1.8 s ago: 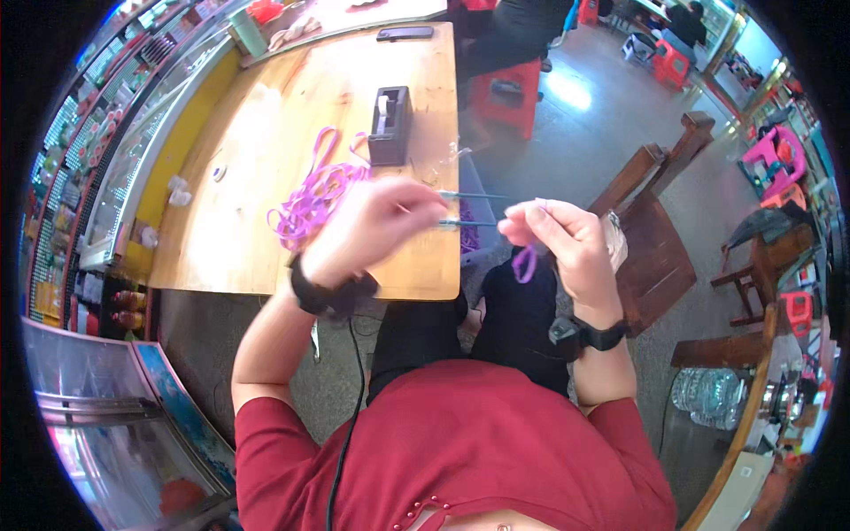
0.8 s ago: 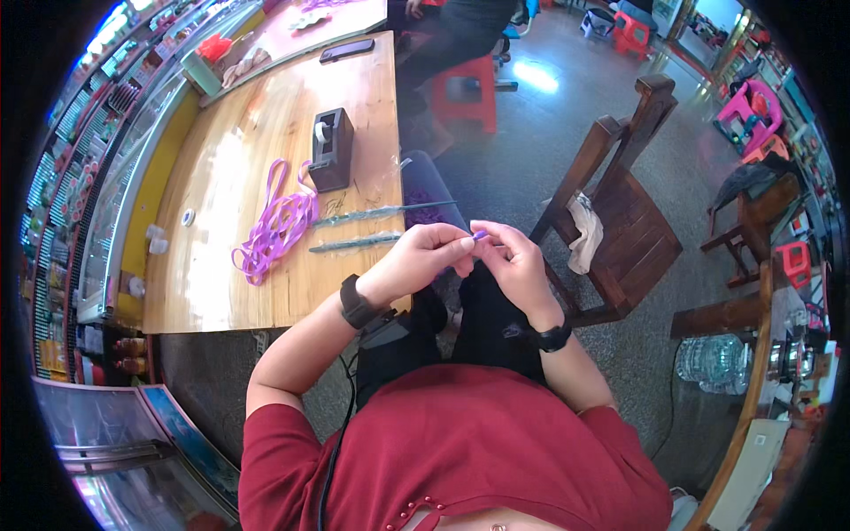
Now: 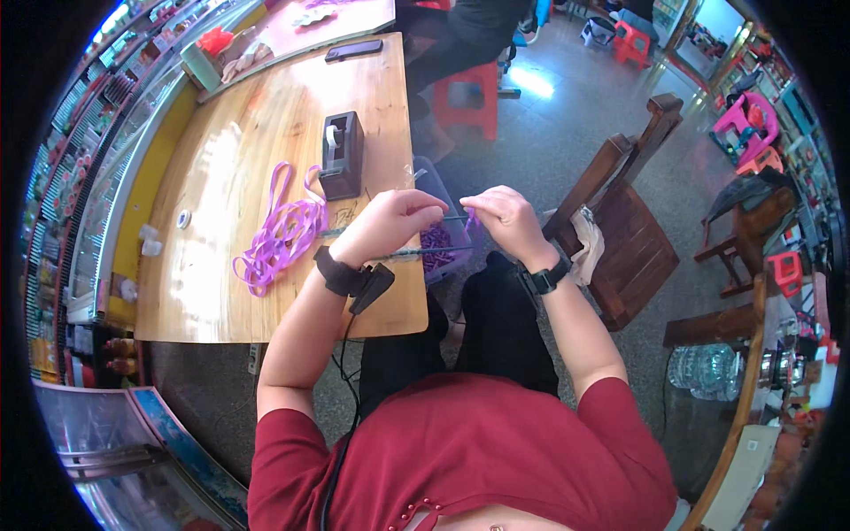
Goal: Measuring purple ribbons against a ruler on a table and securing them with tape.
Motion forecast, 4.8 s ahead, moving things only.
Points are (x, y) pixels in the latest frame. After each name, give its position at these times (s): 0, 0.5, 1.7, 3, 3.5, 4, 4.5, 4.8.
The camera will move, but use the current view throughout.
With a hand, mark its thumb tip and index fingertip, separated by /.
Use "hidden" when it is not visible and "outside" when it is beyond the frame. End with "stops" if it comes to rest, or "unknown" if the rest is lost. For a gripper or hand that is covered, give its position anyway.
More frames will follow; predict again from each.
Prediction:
purple ribbon loop: (471, 218) (446, 234) (452, 287) stops
left hand: (437, 215)/(441, 211) (436, 221)/(444, 208) (439, 235)/(438, 215) (453, 338)/(453, 338) stops
right hand: (476, 210)/(468, 203) (455, 225)/(449, 218) (454, 319)/(448, 323) (447, 359)/(441, 365) (451, 311)/(450, 301) (444, 235)/(438, 230) (445, 240)/(441, 231) (440, 235)/(435, 231)

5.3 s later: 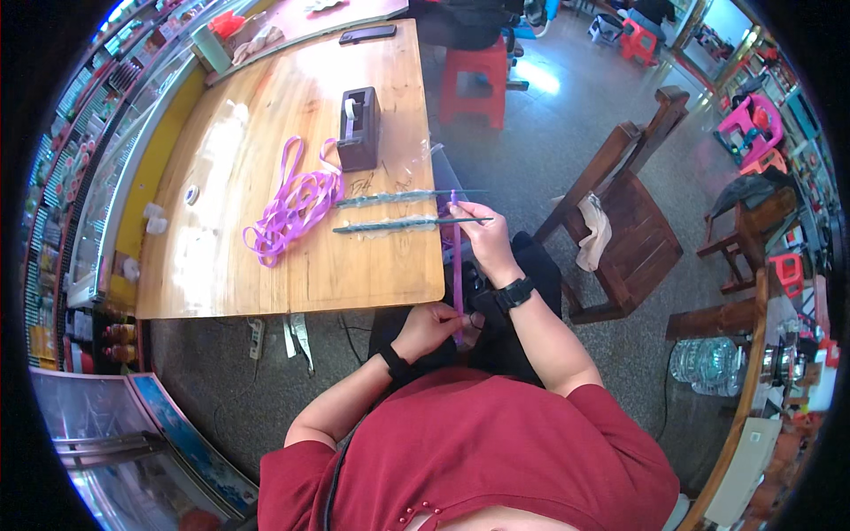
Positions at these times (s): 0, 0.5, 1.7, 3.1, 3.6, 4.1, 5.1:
purple ribbon loop: (457, 265) (458, 271) (474, 172) (455, 214) (456, 214) (458, 212) (465, 211)
left hand: (466, 321)/(459, 321) (467, 346)/(461, 345) (437, 199)/(437, 156) (449, 192)/(454, 189) (450, 192)/(454, 190) stops
right hand: (455, 210)/(450, 205) (454, 222)/(445, 220) (472, 177)/(463, 164) (465, 233)/(458, 220) (450, 229)/(447, 212) (460, 223)/(460, 211) (464, 225)/(461, 215)

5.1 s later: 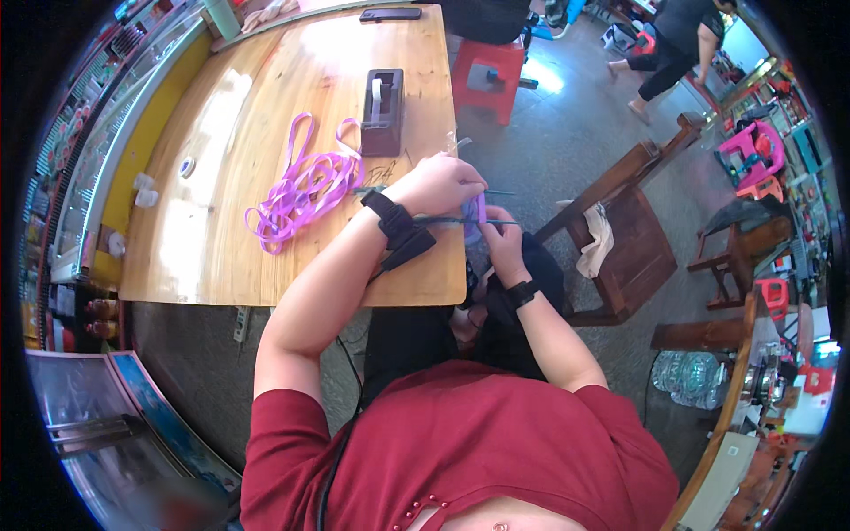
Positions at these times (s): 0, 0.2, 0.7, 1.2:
purple ribbon loop: (481, 210) (481, 210) (476, 227) (473, 246)
right hand: (476, 223)/(474, 212) (475, 216)/(476, 201) (472, 265)/(477, 261) (469, 311)/(469, 304)

